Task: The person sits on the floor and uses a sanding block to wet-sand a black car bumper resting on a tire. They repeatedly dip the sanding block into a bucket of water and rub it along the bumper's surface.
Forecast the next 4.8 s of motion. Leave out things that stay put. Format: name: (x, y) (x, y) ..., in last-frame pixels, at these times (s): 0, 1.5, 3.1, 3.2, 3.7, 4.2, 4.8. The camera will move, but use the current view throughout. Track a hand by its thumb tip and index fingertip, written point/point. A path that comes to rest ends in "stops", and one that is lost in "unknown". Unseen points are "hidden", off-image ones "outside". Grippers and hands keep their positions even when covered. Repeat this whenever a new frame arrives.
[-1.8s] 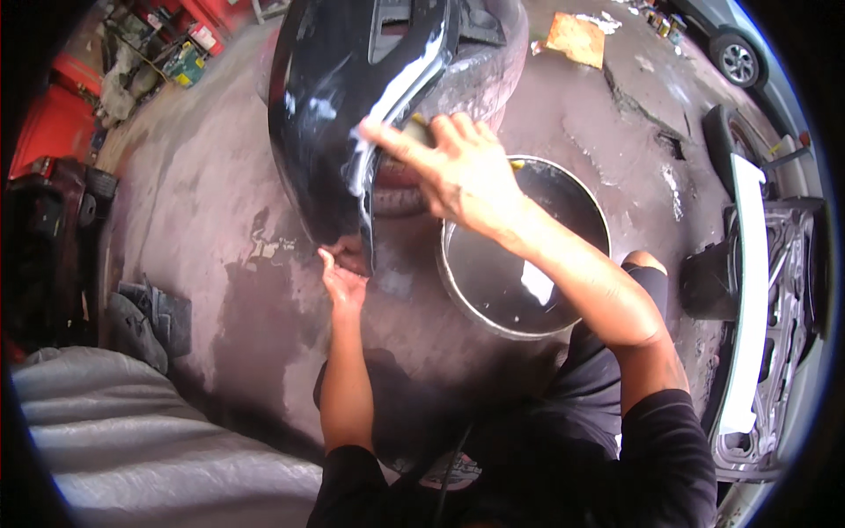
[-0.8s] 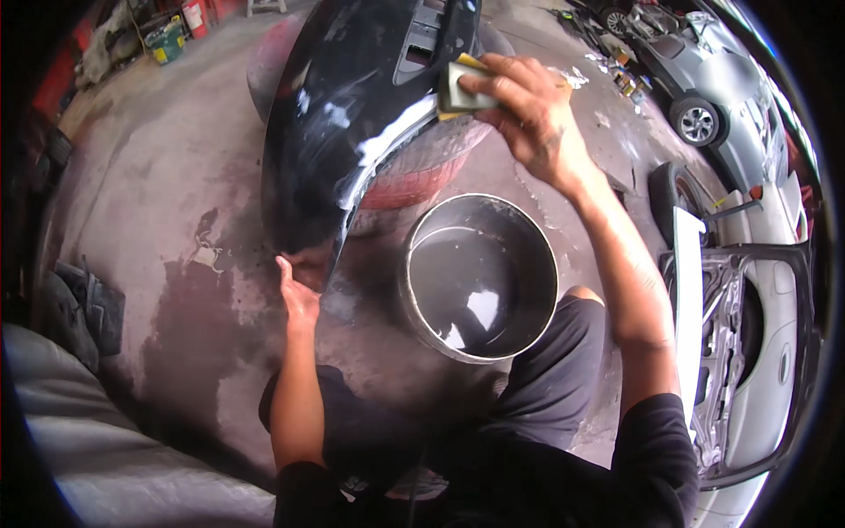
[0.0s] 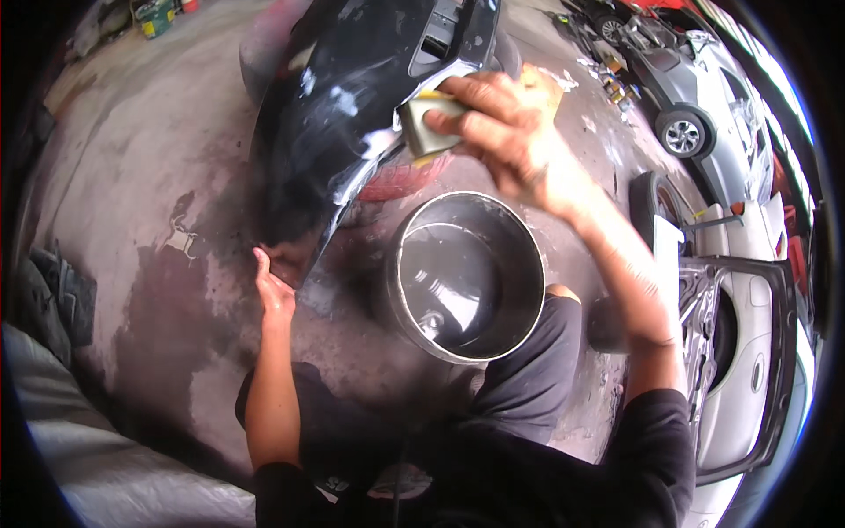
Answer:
sanding block with yellow-backed sandpaper: (433, 124) (447, 123) (439, 129) (438, 126) (491, 95) (392, 162) (433, 116)
right hand: (485, 143)/(450, 117) (487, 136)/(462, 112) (473, 161)/(446, 131) (480, 150)/(450, 120) (506, 130)/(484, 100) (442, 179)/(410, 149) (454, 155)/(426, 130)

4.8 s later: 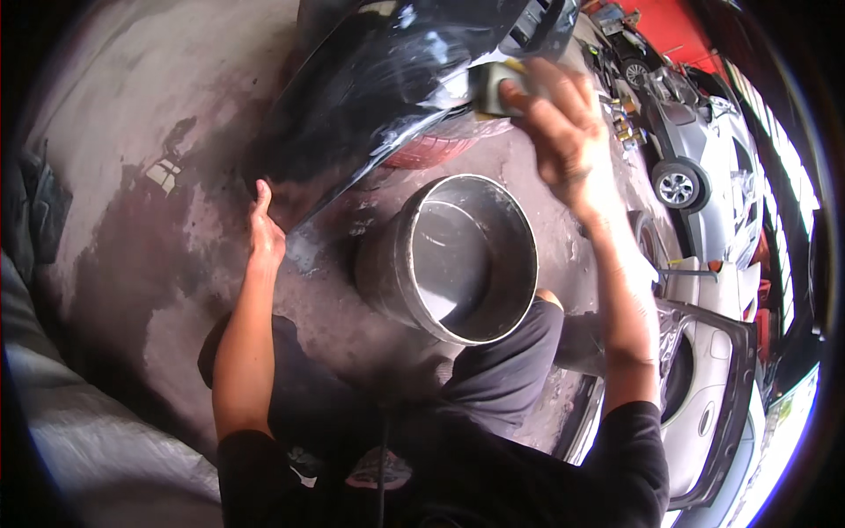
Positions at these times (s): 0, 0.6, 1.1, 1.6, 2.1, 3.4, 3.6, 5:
sanding block with yellow-backed sandpaper: (499, 90) (430, 98) (505, 92) (430, 139) (446, 124) (470, 94) (559, 103) (408, 162)
right hand: (506, 131)/(491, 100) (470, 128)/(448, 99) (518, 122)/(501, 93) (474, 163)/(442, 138) (486, 152)/(459, 128) (489, 136)/(476, 101) (552, 122)/(573, 76) (406, 196)/(382, 142)

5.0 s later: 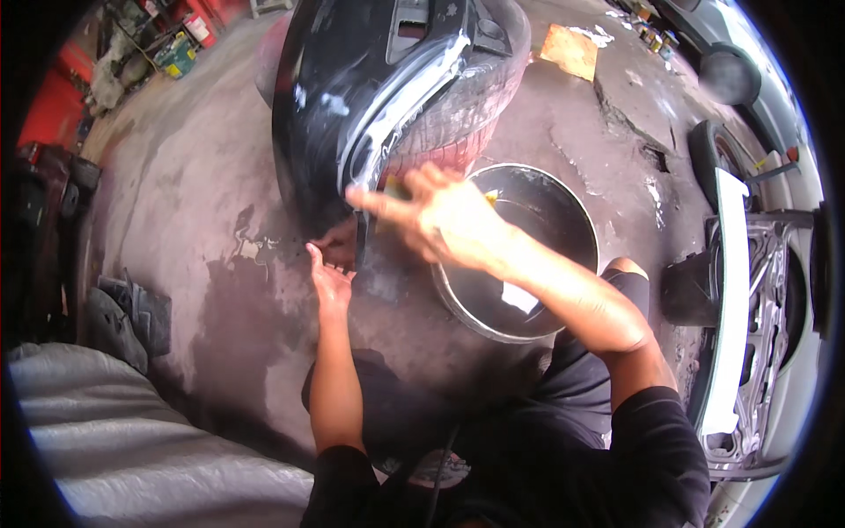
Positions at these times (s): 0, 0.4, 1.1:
sanding block with yellow-backed sandpaper: (395, 195) (508, 260) (501, 253)
left hand: (305, 246)/(321, 242) (358, 239)/(304, 223) (504, 91)/(464, 29)
right hand: (413, 223)/(358, 193) (513, 272)/(508, 250) (506, 264)/(501, 248)

